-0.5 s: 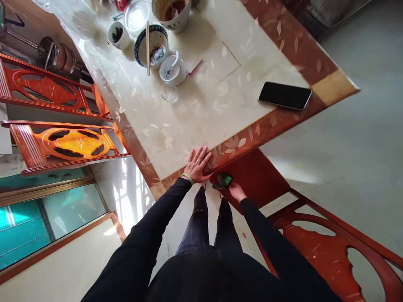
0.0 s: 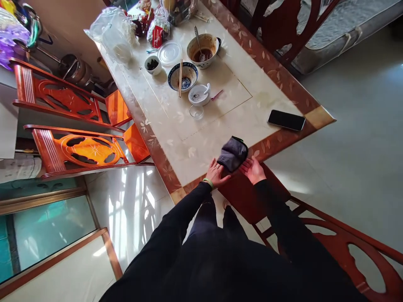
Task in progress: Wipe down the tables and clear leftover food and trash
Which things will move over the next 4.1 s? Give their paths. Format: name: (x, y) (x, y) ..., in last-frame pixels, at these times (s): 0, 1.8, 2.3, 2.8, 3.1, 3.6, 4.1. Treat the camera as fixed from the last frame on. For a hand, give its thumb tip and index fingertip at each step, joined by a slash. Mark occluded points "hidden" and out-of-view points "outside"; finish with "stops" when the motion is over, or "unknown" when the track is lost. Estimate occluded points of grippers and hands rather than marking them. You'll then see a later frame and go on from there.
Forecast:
dark cleaning cloth: (232, 154) (227, 139) (229, 140) (230, 132) (233, 112) (216, 120) (241, 102)
right hand: (251, 155)/(241, 158) (221, 149)/(223, 140) (222, 150)/(223, 140) (225, 142)/(225, 132) (223, 123)/(225, 113) (214, 131)/(211, 123) (233, 113)/(235, 104)

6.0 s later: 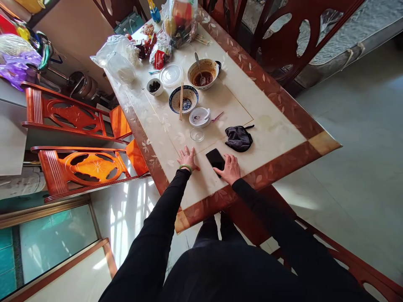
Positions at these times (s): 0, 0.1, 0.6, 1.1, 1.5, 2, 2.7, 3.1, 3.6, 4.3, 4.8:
dark cleaning cloth: (239, 138) (239, 138) (236, 149) (270, 169) (237, 149) (238, 107) (246, 160) (268, 130) (268, 167) (281, 144) (296, 119)
right hand: (218, 164)/(224, 152) (221, 154)/(228, 140) (228, 153)/(226, 144) (265, 171)/(263, 161) (234, 153)/(229, 145) (237, 110)/(236, 102) (247, 164)/(246, 153) (268, 135)/(268, 125) (261, 171)/(269, 161) (276, 144)/(289, 137) (289, 121)/(302, 114)

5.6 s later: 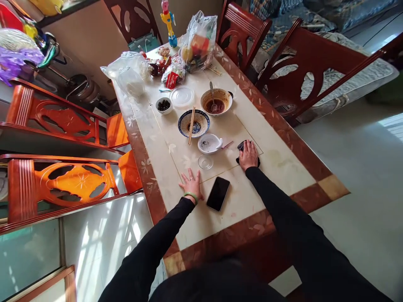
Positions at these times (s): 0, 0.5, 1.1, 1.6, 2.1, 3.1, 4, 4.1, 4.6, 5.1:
dark cleaning cloth: (247, 154) (245, 132) (236, 159) (237, 165) (244, 173) stops
white sauce-stained bowl with spoon: (216, 102) (216, 102) (216, 102) (216, 102) (216, 104) (193, 121) (193, 125) stops
blue-and-white patterned bowl: (194, 124) (194, 124) (194, 124) (194, 124) (194, 124) (195, 137) (197, 138) (197, 138) (198, 136) (197, 128)
pair of wooden chopsticks: (191, 126) (191, 126) (191, 126) (191, 126) (192, 121) (170, 121) (170, 129) (170, 131) (177, 131) (179, 134)
small jar with round black lid: (230, 96) (230, 96) (230, 96) (230, 96) (230, 96) (230, 96) (225, 97) (226, 98) (238, 126) (244, 133)
left hand: (203, 201)/(198, 170) (201, 203)/(197, 173) (202, 202)/(198, 172) (197, 186)/(194, 172) (191, 135)/(187, 130) (178, 129)/(181, 135) unknown
right hand: (240, 151)/(244, 141) (237, 127)/(238, 119) (229, 160)/(228, 150) (229, 168)/(225, 159) (222, 113)/(220, 114) (205, 124)/(202, 125) (221, 98)/(223, 96) (219, 101)/(225, 92) (233, 130)/(236, 120) (222, 153)/(223, 137)

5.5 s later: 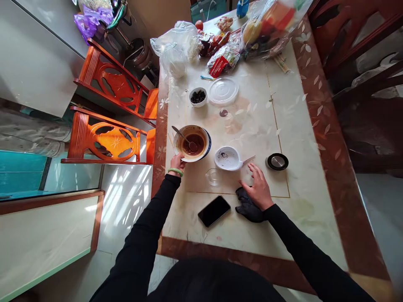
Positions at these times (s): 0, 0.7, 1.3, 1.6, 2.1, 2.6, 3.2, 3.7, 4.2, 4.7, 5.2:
dark cleaning cloth: (249, 206) (245, 202) (252, 203) (252, 203) (252, 203) (252, 203) (252, 203) (246, 173) (242, 202) (238, 204) (239, 204)
white sauce-stained bowl with spoon: (192, 143) (183, 186) (180, 188) (180, 188) (180, 188) (180, 188) (180, 188) (180, 188) (180, 188) (180, 188) (184, 188)
blue-and-white patterned bowl: (198, 147) (190, 186) (186, 185) (186, 185) (186, 185) (186, 185) (186, 185) (186, 185) (186, 185) hidden hidden
pair of wooden chopsticks: (174, 148) (164, 183) (152, 184) (198, 164) (204, 172) (204, 172) (211, 176) (213, 184) (211, 187) (180, 185) (178, 183)
clear drinking glass: (213, 177) (213, 177) (213, 177) (213, 177) (215, 177) (244, 186) (287, 196) stops
left hand: (187, 154)/(181, 155) (174, 197)/(169, 198) (164, 193)/(164, 195) (200, 184)/(200, 185) (216, 192)/(214, 190) (215, 193)/(213, 191) (220, 196)/(218, 196) (219, 200)/(219, 200) (212, 202)/(219, 204) (170, 199)/(173, 190) (178, 195)/(168, 187)
right hand: (241, 179)/(246, 164) (246, 209)/(244, 198) (246, 170)/(244, 162) (251, 173)/(248, 172) (213, 184)/(221, 169) (236, 192)/(250, 180) (274, 197)/(303, 191) (245, 179)/(241, 166) (247, 206)/(243, 195) (235, 201)/(241, 195) (238, 200)/(244, 194)

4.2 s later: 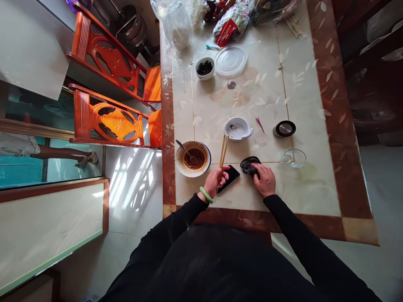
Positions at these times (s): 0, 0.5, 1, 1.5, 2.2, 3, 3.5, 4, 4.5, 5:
dark cleaning cloth: (251, 166) (247, 169) (248, 169) (247, 168) (248, 162) (209, 170) (220, 162) (207, 176) (211, 173) (225, 178)
black smartphone: (229, 177) (229, 177) (229, 177) (229, 177) (229, 177) (228, 180) (276, 195) stops
white sauce-stained bowl with spoon: (193, 159) (193, 159) (195, 159) (194, 160) (194, 160) (176, 167) stops
blue-and-white patterned bowl: (198, 157) hidden hidden hidden (201, 156) (187, 165) stops
pair of wooden chopsticks: (223, 154) (190, 157) (187, 157) (191, 157) (187, 150) (177, 153) stops
left hand: (225, 166)/(230, 169) (182, 171)/(184, 163) (188, 168)/(177, 162) (190, 168)/(177, 157) (182, 166)/(179, 155) (165, 164)/(171, 153) stops
right hand: (253, 174)/(249, 165) (242, 171)/(247, 165) (244, 170)/(249, 165) (245, 171)/(251, 165) (250, 157)/(253, 153) (210, 175)/(220, 168) (220, 171)/(226, 160) (213, 179)/(218, 167) (216, 176)/(221, 165) (223, 182)/(233, 176)

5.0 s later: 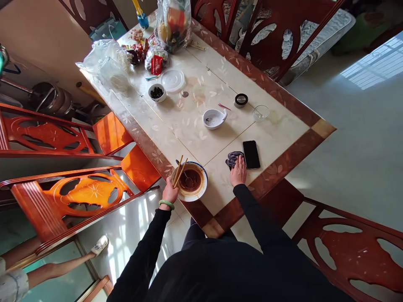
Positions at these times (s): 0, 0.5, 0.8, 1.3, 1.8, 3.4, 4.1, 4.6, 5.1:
dark cleaning cloth: (235, 159) (243, 140) (243, 143) (239, 127) (250, 135) (218, 190) (219, 197) (223, 193) (180, 171)
white sauce-stained bowl with spoon: (190, 181) (191, 180) (191, 182) (193, 180) (193, 181) (235, 153) (240, 153) stops
blue-and-white patterned bowl: (195, 176) (195, 175) (195, 177) (196, 175) (197, 175) hidden hidden (222, 150) (222, 150)
pair of wooden chopsticks: (179, 172) (179, 171) (179, 171) (181, 172) (180, 171) (220, 144) (244, 141) (243, 142) (233, 149)
left hand: (176, 188)/(173, 177) (176, 188)/(173, 177) (177, 189)/(174, 177) (178, 190)/(175, 177) (178, 190)/(175, 177) (220, 161)/(216, 151) (230, 153)/(234, 143) (233, 161)/(233, 148) (186, 175)/(183, 171)
right hand: (233, 167)/(235, 157) (239, 153)/(241, 143) (241, 151)/(241, 142) (234, 140)/(236, 130) (249, 148)/(249, 137) (223, 199)/(214, 187) (221, 200)/(214, 187) (219, 197)/(216, 188) unknown

